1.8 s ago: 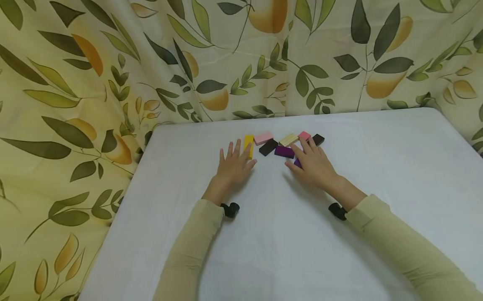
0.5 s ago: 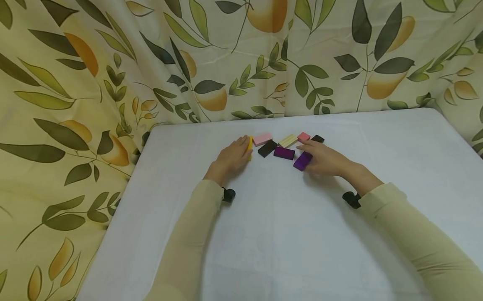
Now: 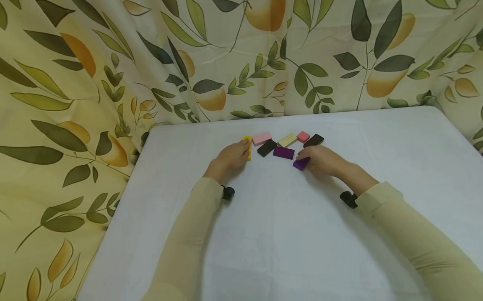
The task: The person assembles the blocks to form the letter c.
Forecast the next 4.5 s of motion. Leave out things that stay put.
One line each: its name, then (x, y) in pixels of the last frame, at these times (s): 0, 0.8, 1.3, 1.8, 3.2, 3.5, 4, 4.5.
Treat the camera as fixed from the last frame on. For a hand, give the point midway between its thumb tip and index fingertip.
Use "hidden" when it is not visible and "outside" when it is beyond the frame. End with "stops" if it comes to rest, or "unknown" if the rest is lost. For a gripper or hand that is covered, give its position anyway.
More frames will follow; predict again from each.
long yellow block: (248, 148) (246, 154) (247, 162) (250, 169) (256, 180) (256, 180) (258, 182) (260, 182)
bright violet block: (302, 161) (304, 173) (301, 179) (299, 187) (296, 198) (295, 200) (293, 202) (289, 204)
left hand: (259, 147) (258, 155) (259, 164) (261, 170) (268, 180) (268, 181) (271, 182) (272, 183)
right hand: (311, 162) (313, 175) (312, 181) (310, 189) (307, 200) (305, 201) (305, 204) (297, 207)

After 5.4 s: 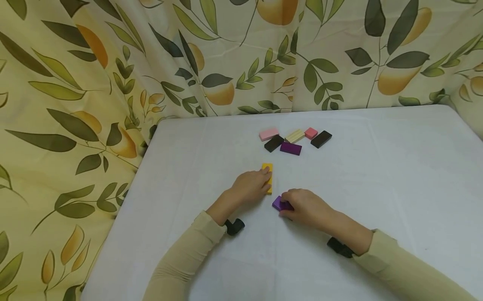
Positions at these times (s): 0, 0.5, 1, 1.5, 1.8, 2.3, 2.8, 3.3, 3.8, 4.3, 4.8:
bright violet block: (282, 205) (278, 205) (275, 205) (274, 205) (273, 205) (272, 204) (274, 205) stops
right hand: (290, 211) (286, 210) (284, 211) (282, 209) stops

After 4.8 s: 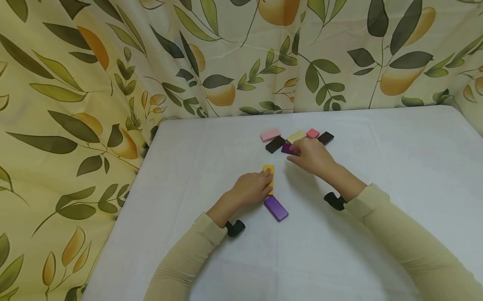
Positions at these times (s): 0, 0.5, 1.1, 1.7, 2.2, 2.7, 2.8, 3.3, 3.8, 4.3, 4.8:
dark purple block: (290, 149) (290, 149) (289, 149) (286, 150) (285, 154) (283, 156) (283, 156) (281, 156) (279, 158) stops
right hand: (298, 155) (301, 152) (299, 147) (295, 153) (295, 156) (292, 158) (292, 158) (289, 158) (286, 158) (285, 158) (282, 159)

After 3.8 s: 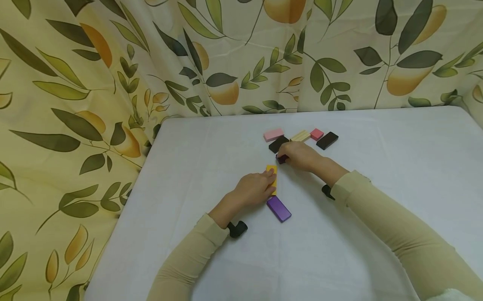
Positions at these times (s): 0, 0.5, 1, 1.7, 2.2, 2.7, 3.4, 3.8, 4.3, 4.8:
left hand: (284, 181) (284, 181) (284, 182) (284, 182) (283, 181) (283, 182) (283, 182) (284, 183) (289, 190) (295, 212)
right hand: (290, 158) (288, 158) (286, 159) (285, 160) (284, 160) (285, 159) (305, 151) (318, 146) (330, 146) (337, 144)

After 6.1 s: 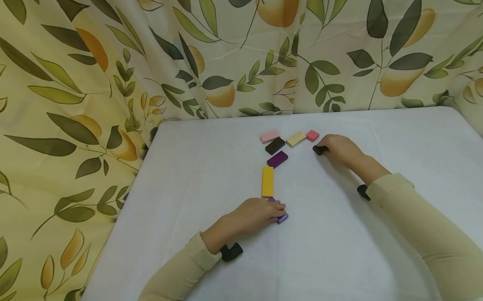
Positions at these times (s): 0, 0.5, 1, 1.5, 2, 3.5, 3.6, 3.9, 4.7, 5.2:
black block: (321, 149) (321, 154) (322, 163) (322, 171) (318, 179) (313, 200) (313, 201) (312, 202) (310, 209) (307, 214)
right hand: (329, 150) (329, 155) (328, 164) (329, 173) (326, 182) (319, 203) (318, 204) (317, 205) (315, 212) (312, 217)

